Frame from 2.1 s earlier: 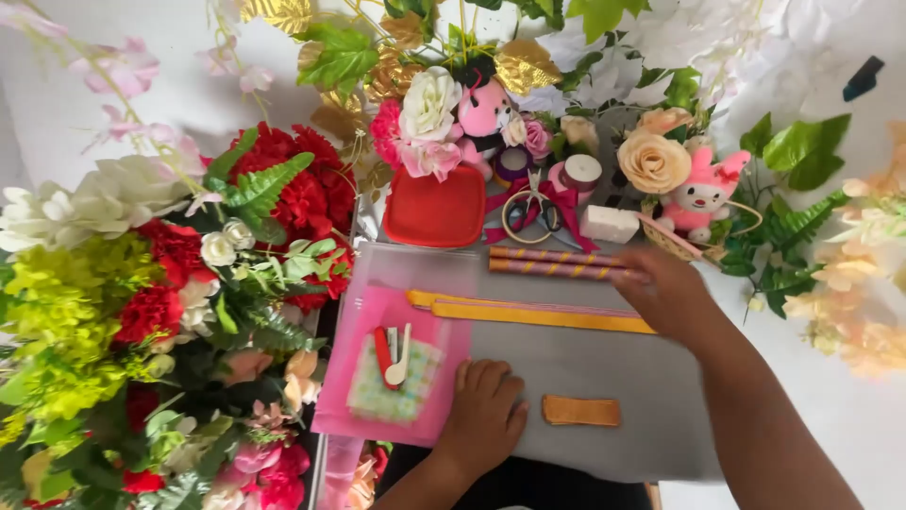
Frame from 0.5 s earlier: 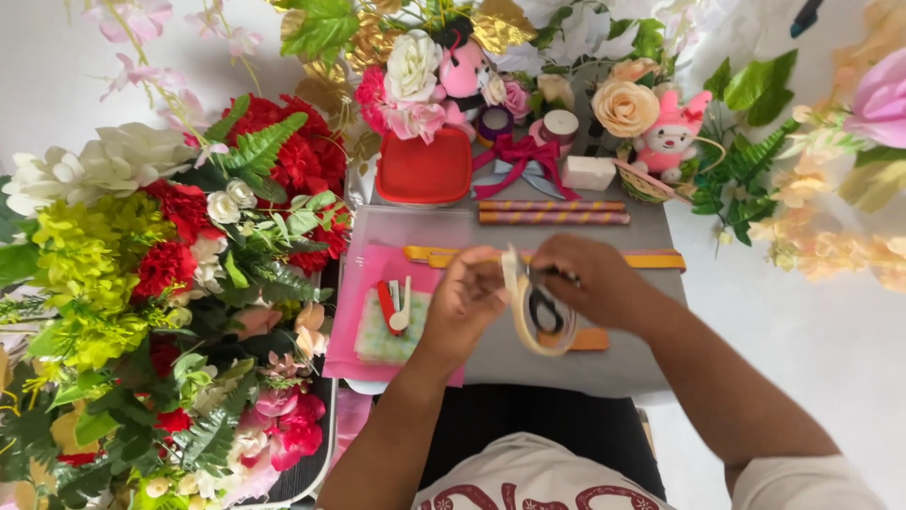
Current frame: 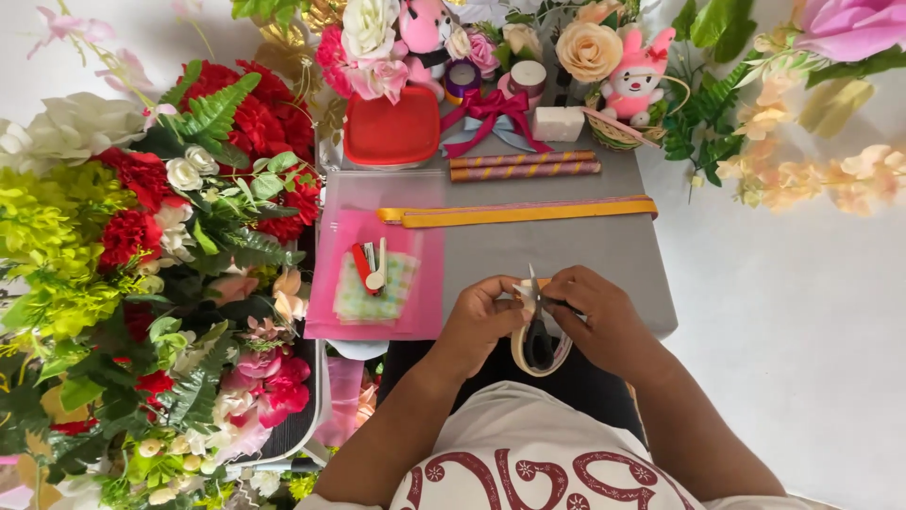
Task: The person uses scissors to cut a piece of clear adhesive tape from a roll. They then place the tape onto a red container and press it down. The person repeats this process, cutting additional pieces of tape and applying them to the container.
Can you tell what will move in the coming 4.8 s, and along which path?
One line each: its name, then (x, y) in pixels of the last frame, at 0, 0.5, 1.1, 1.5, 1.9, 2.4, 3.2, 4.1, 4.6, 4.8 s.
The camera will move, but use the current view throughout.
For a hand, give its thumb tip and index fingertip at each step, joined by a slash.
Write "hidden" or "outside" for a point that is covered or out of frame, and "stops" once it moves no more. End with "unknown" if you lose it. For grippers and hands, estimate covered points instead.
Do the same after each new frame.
black-handled scissors: (537, 315) hidden hidden hidden hidden hidden (626, 262) (611, 223) (590, 221) (591, 217)
roll of adhesive tape: (541, 341) (508, 317) (517, 317) (552, 327) (632, 243) (628, 249) stops
left hand: (531, 315)/(531, 294) (501, 287)/(504, 285) (496, 276)/(490, 280) (493, 274)/(493, 258) (520, 227)/(520, 219) (524, 212)/(529, 206) (528, 212)/(533, 209) (550, 214)/(553, 214) stops
right hand: (552, 301)/(536, 295) (592, 353)/(567, 366) (517, 360)/(521, 349) (567, 368)/(572, 372) (622, 250)/(645, 274) (595, 258)/(621, 271) (629, 284)/(636, 257) (624, 243)/(606, 214) (595, 235)/(580, 211) (602, 231)/(590, 213)

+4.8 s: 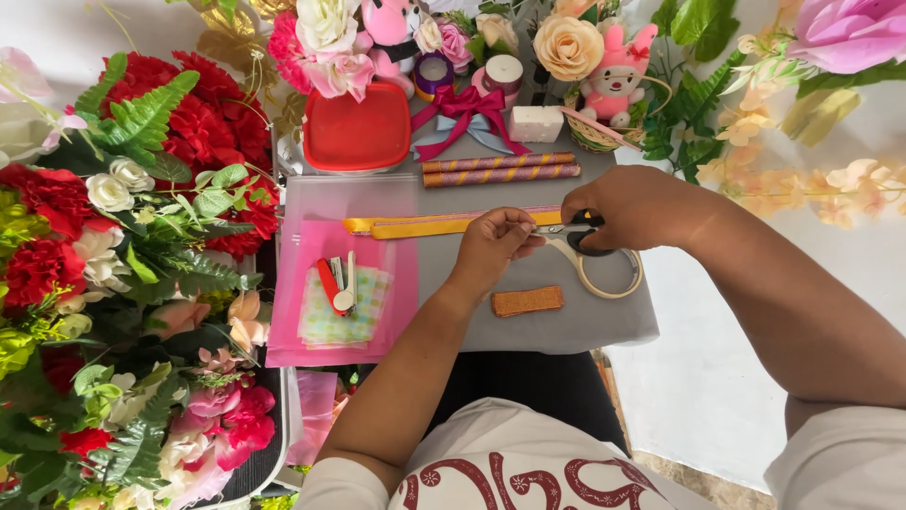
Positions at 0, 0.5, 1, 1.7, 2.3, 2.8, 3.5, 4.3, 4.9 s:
black-handled scissors: (575, 232) (584, 221) (585, 230) (569, 221) (567, 221) (567, 223) (586, 208) (667, 244) (668, 248)
left hand: (528, 226)/(535, 221) (518, 248)/(514, 213) (520, 228)/(516, 208) (521, 230)/(516, 208) (518, 226)/(513, 210) (518, 226)/(509, 212) (515, 259)/(499, 212) (365, 170)/(369, 139) (370, 167)/(361, 131)
right hand: (585, 245)/(572, 224) (593, 235)/(574, 206) (594, 242)/(576, 214) (584, 232)/(558, 207) (574, 232)/(554, 218) (576, 233)/(560, 222) (598, 225)/(582, 203) (665, 264)/(657, 244) (665, 268)/(658, 251)

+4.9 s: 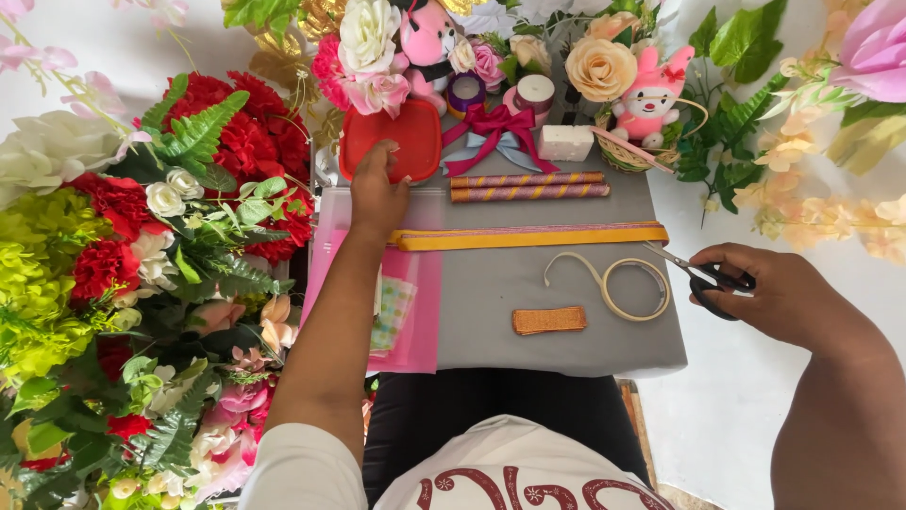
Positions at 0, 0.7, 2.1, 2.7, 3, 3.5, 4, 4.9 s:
black-handled scissors: (701, 273) (703, 275) (709, 277) (655, 267) (621, 265) (588, 257) (575, 255) (573, 257)
left hand: (401, 181)/(395, 147) (386, 182)/(390, 181) (564, 283)/(532, 278) (533, 248)/(538, 255) (539, 251)/(542, 246) stops
right hand: (697, 295)/(689, 276) (702, 297)/(692, 277) (708, 299)/(699, 276) (666, 290)/(656, 256) (637, 285)/(629, 260) (610, 265)/(593, 242) (600, 256)/(581, 240) (599, 258)/(588, 251)

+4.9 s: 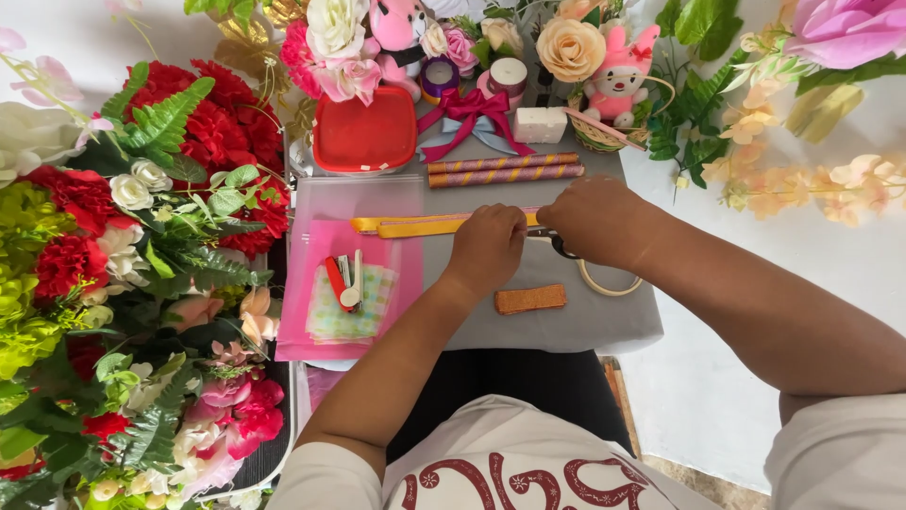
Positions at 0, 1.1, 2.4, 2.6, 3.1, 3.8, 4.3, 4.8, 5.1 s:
black-handled scissors: (549, 235) (567, 234) (562, 241) (564, 240) (568, 237) (555, 237) (564, 243) (575, 248) (572, 243)
left hand: (517, 233)/(523, 226) (527, 244)/(534, 206) (522, 242)/(516, 191) (536, 251)/(534, 196) (539, 244)/(548, 190) (533, 239)/(531, 178) (523, 235)/(519, 176) (365, 179)/(317, 122) (345, 176)/(298, 126)
right hand: (574, 235)/(563, 228) (592, 242)/(575, 224) (582, 244)/(571, 234) (582, 244)/(566, 235) (579, 245)/(566, 230) (576, 243)/(558, 225) (580, 244)/(575, 238) (588, 265)/(577, 241) (585, 261)/(571, 235)

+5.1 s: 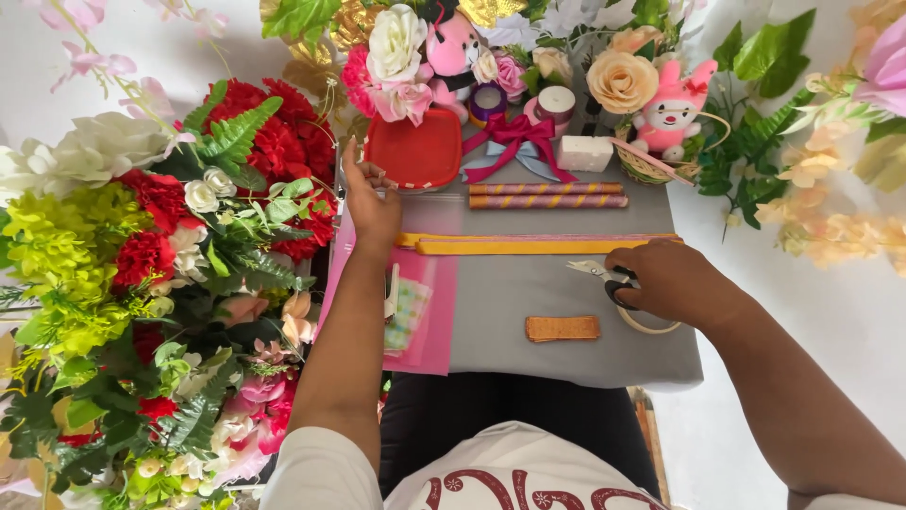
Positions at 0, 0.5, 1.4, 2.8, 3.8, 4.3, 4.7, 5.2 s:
black-handled scissors: (610, 275) (616, 274) (617, 276) (621, 275) (622, 272) (625, 273) (631, 272) (638, 283)
left hand: (389, 191)/(351, 142) (385, 190)/(361, 142) (389, 194)/(366, 140) (371, 189)/(344, 139) (438, 192)/(440, 179) (434, 185)/(435, 182) (523, 231)/(535, 188) (593, 276)/(599, 245)
right hand: (622, 294)/(609, 266) (629, 292)/(620, 271) (629, 294)/(619, 272) (635, 292)/(625, 272) (636, 291)/(627, 270) (638, 290)/(628, 268) (641, 288)/(634, 270) (650, 304)/(635, 276)

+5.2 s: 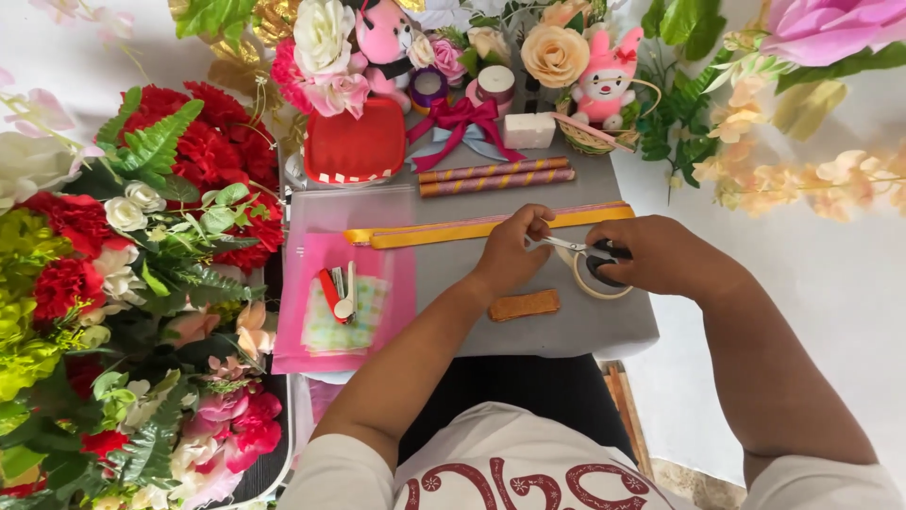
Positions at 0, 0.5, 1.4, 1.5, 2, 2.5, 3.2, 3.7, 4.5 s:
black-handled scissors: (590, 252) (601, 249) (587, 254) (588, 252) (591, 250) (591, 247) (607, 240) (595, 253) (571, 258)
left hand: (549, 251)/(552, 219) (547, 248)/(554, 241) (546, 247)/(555, 244) (548, 247)/(557, 243) (409, 172)/(406, 166) (401, 163)/(397, 163) (548, 263)/(527, 248) (536, 247)/(538, 243) (538, 255)/(540, 252)
right hand: (603, 272)/(588, 246) (620, 272)/(602, 238) (606, 264)/(590, 243) (611, 266)/(594, 246) (610, 265)/(592, 238) (610, 263)/(590, 235) (621, 260)/(611, 239) (613, 270)/(602, 246) (590, 272)/(575, 247)

